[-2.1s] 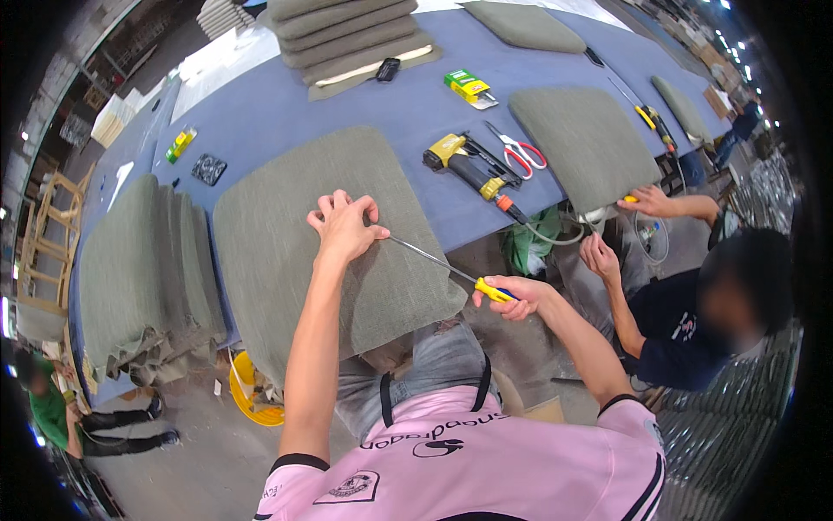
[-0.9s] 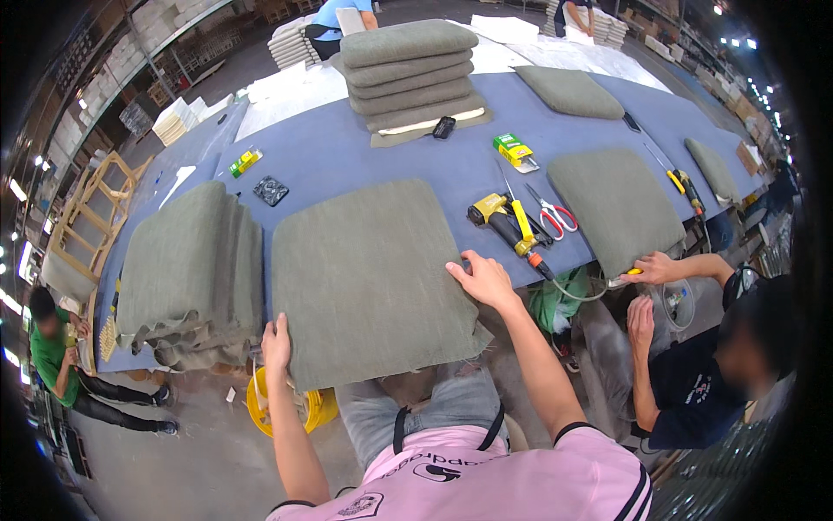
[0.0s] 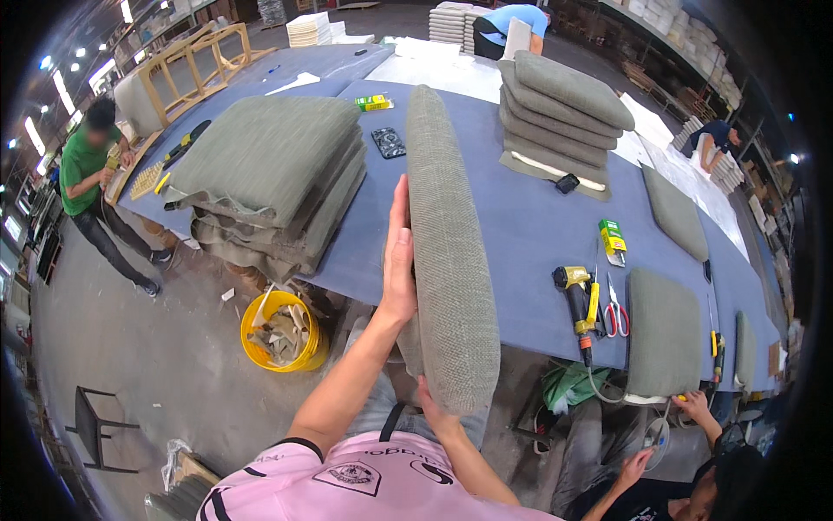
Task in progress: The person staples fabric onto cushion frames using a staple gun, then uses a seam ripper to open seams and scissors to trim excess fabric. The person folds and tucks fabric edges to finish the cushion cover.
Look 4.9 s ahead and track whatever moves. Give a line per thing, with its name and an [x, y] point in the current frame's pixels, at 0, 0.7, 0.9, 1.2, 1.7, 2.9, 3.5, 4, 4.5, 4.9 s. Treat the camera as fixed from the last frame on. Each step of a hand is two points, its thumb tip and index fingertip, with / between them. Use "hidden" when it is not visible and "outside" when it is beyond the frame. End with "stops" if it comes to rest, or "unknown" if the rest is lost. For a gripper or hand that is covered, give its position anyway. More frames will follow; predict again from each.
grey-green fabric seat cushion: [449, 254] [499, 240] [462, 259] [441, 280] [440, 295] [449, 299] [427, 177] [445, 170] [451, 194] [454, 200]
yellow and black pneumatic staple gun: [578, 300] [578, 300] [578, 300] [578, 300] [578, 300] [578, 300] [578, 300] [578, 300] [575, 299] [592, 279]
left hand: [412, 231]/[403, 184] [450, 292]/[456, 204] [431, 299]/[444, 262] [395, 335]/[400, 301] [328, 345]/[335, 349] [302, 342]/[316, 356] [466, 58]/[453, 56] [447, 102]/[445, 104] [467, 134]/[468, 120] [481, 156]/[488, 127]
right hand: [413, 383]/[442, 356] [482, 363]/[515, 336] [559, 270]/[567, 260] [498, 339]/[512, 317] [536, 349]/[522, 351] [470, 351]/[464, 349] [453, 110]/[454, 145] [452, 122]/[449, 145] [601, 311]/[621, 294] [582, 289]/[598, 272]

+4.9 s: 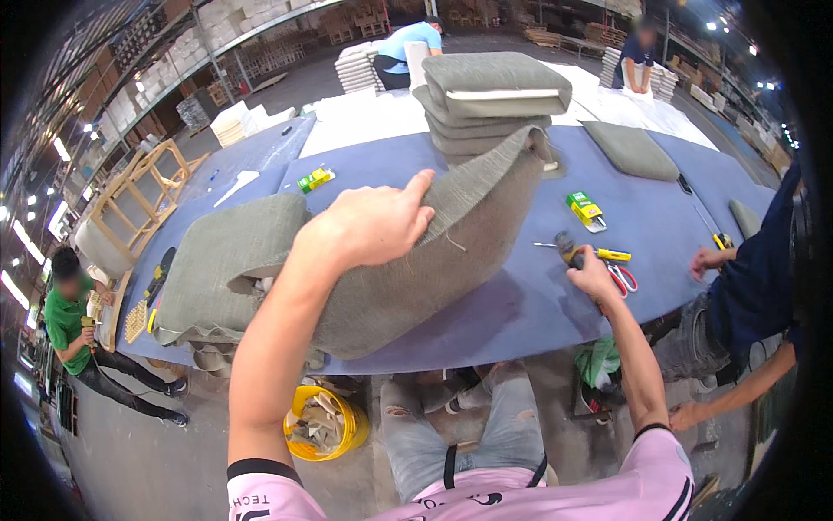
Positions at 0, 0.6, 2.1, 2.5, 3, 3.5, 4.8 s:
grey-green fabric seat cushion: [416, 254] [403, 261] [470, 346] [479, 338] [463, 334] [455, 340] [453, 349]
yellow and black pneumatic staple gun: [577, 258] [478, 280] [577, 251] stops
red and white scissors: [620, 275] [620, 275] [617, 271] [569, 313] [469, 399] [465, 400] [468, 418]
left hand: [421, 212]/[417, 178] [409, 234]/[420, 185] [492, 464]/[462, 415] [564, 434]/[586, 403] [420, 382]/[436, 386] [415, 393]/[411, 390] [403, 393]/[393, 384]
right hand: [571, 272]/[580, 249] [438, 306]/[443, 295] [616, 267]/[614, 274] [566, 325]/[565, 317] [463, 411]/[492, 406] [454, 413]/[490, 405] [456, 431]/[467, 435]

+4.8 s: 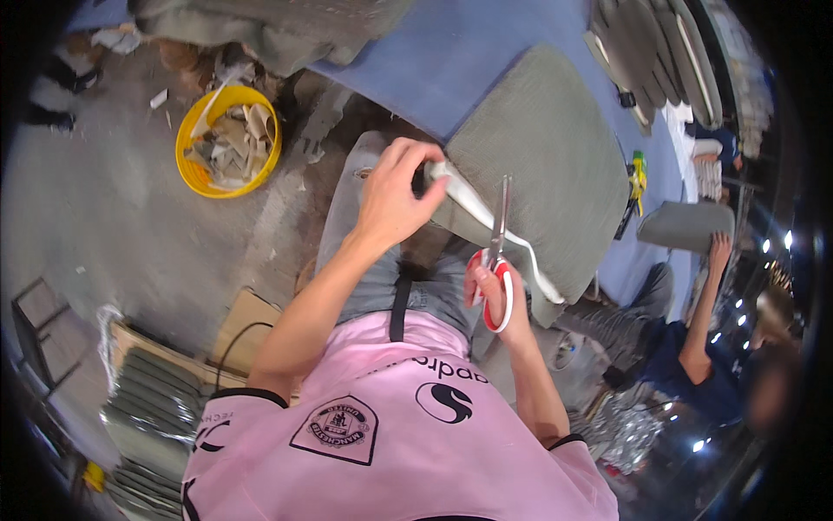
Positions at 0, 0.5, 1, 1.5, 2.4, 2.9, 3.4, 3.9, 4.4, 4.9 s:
grey-green fabric seat cushion: [536, 176] [546, 177] [551, 176] [557, 178] [544, 173] [556, 184] [557, 182] [564, 180] [554, 183] [555, 192]
red and white scissors: [496, 260] [416, 264] [414, 234] [419, 230] [409, 284] [391, 243] [393, 230] [387, 228] [352, 215] [360, 220]
left hand: [436, 173]/[435, 155] [422, 171]/[420, 162] [414, 182]/[412, 174] [408, 175]/[406, 169] [404, 183]/[394, 187] [400, 191]/[374, 209] [396, 192]/[372, 208] [389, 191]/[368, 211] [361, 183]/[357, 194] [363, 185]/[357, 197]
right hand: [475, 267]/[471, 276] [405, 270]/[392, 285] [401, 234]/[400, 252] [405, 234]/[409, 257] [404, 285]/[378, 317] [391, 235]/[351, 260] [390, 225]/[362, 248] [384, 223]/[362, 249] [350, 209]/[332, 226] [356, 218]/[337, 228]

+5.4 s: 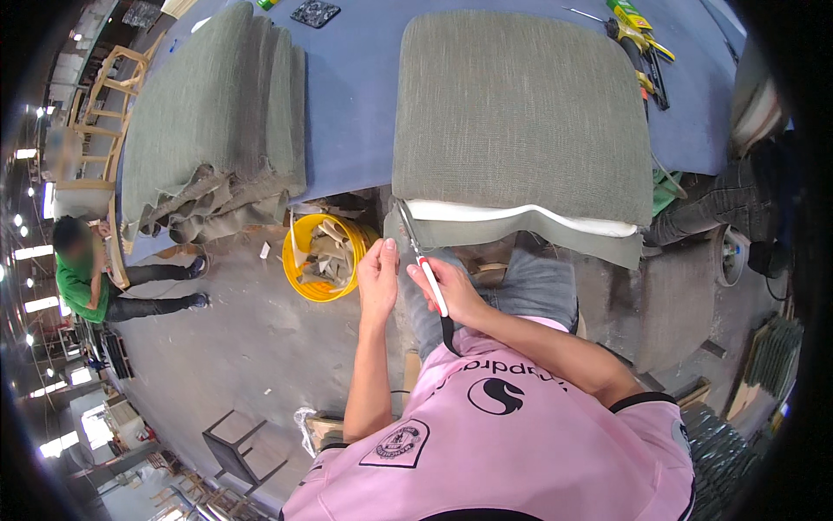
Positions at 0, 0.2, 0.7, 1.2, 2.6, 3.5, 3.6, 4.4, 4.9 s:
grey-green fabric seat cushion: [521, 130] [515, 127] [505, 130] [534, 133] [452, 81] outside outside [279, 100] [265, 144]
red and white scissors: [422, 260] [425, 259] [523, 261] [653, 168] [593, 220] [740, 121] [665, 49] [488, 37] [476, 58]
left hand: [388, 240]/[393, 263] [392, 240]/[396, 263] [291, 266]/[273, 267] [404, 104]/[378, 88] [577, 160]/[569, 147] [241, 73]/[156, 121] [298, 97]/[220, 103] [327, 186]/[234, 154] [361, 229]/[262, 161]
right hand: [410, 267]/[425, 288] [409, 266]/[424, 284] [502, 283]/[505, 285] [650, 161]/[639, 169] [596, 217]/[563, 225] [706, 149]/[732, 115] [653, 127]/[680, 42] [554, 116]/outside [540, 119]/outside

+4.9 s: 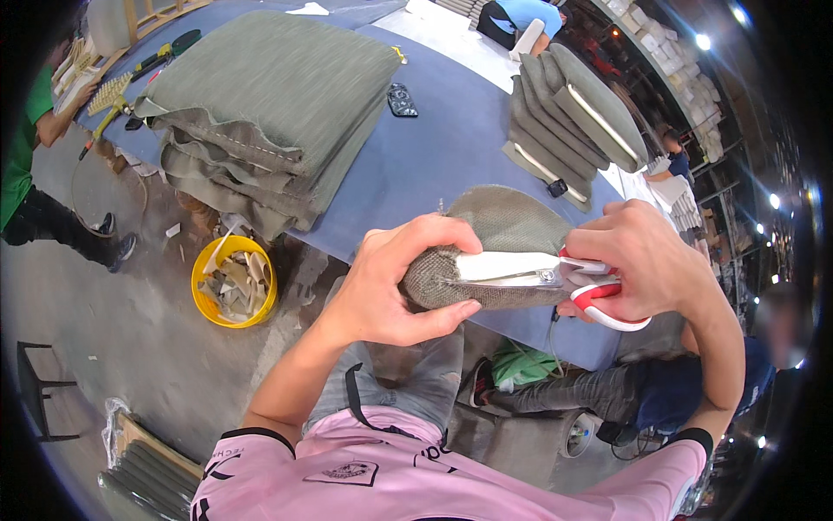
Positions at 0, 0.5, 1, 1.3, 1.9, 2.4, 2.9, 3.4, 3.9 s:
grey-green fabric seat cushion: [495, 250] [499, 248] [506, 220] [497, 220] [511, 219] [518, 227] [519, 213] [507, 212] [537, 206]
red and white scissors: [562, 277] [561, 279] [562, 269] [553, 263] [554, 269] [550, 263] [562, 247] [539, 239] [625, 277]
left hand: [468, 312]/[465, 245] [468, 300]/[465, 229] [478, 274]/[457, 189] [473, 272]/[451, 188] [474, 268]/[441, 179] [471, 269]/[424, 176] [477, 244]/[433, 148] [473, 243]/[431, 128] [477, 180]/[449, 126]
right hand: [570, 309]/[590, 267] [569, 305]/[587, 273] [556, 304]/[585, 267] [549, 305]/[580, 266] [557, 298]/[578, 272] [552, 296]/[569, 264] [570, 277]/[603, 254] [547, 268]/[576, 243] [613, 313]/[647, 284]

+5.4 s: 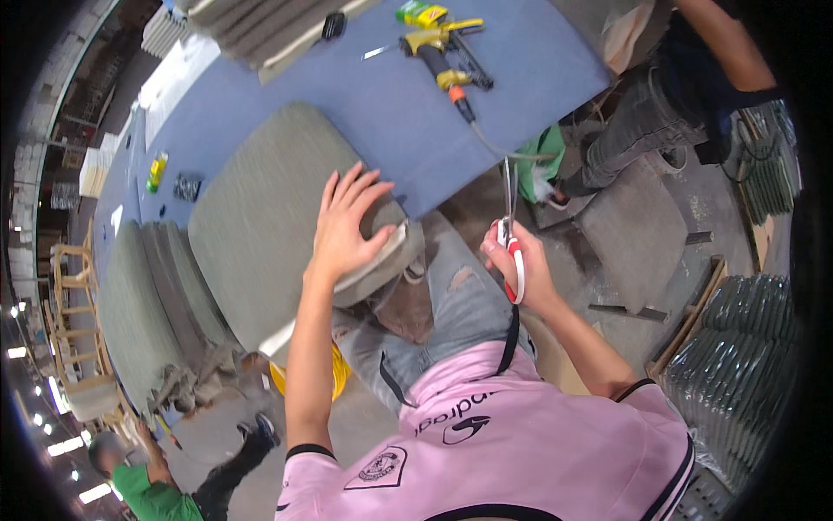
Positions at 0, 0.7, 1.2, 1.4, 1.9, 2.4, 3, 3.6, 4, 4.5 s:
grey-green fabric seat cushion: [293, 221] [296, 218] [292, 221] [291, 221] [289, 225] [292, 227] [298, 224] [305, 222] [311, 222] [313, 218]
red and white scissors: [509, 237] [419, 284] [408, 278] [408, 275] [407, 273] [466, 271] [472, 271] [447, 307] [468, 293] [451, 325]
left hand: [392, 230]/[392, 188] [381, 232]/[398, 202] [379, 227]/[398, 201] [379, 226]/[398, 201] [381, 225]/[398, 203] [402, 211]/[401, 210] [423, 242]/[413, 226] [387, 255]/[381, 229] [409, 253]/[419, 239] [405, 242]/[392, 234]
right hand: [484, 243]/[492, 248] [399, 304]/[416, 305] [395, 290]/[409, 294] [395, 286]/[411, 291] [395, 283]/[408, 290] [451, 277]/[454, 288] [460, 276]/[460, 286] [430, 316]/[434, 335] [452, 300]/[446, 313] [433, 326]/[432, 341]

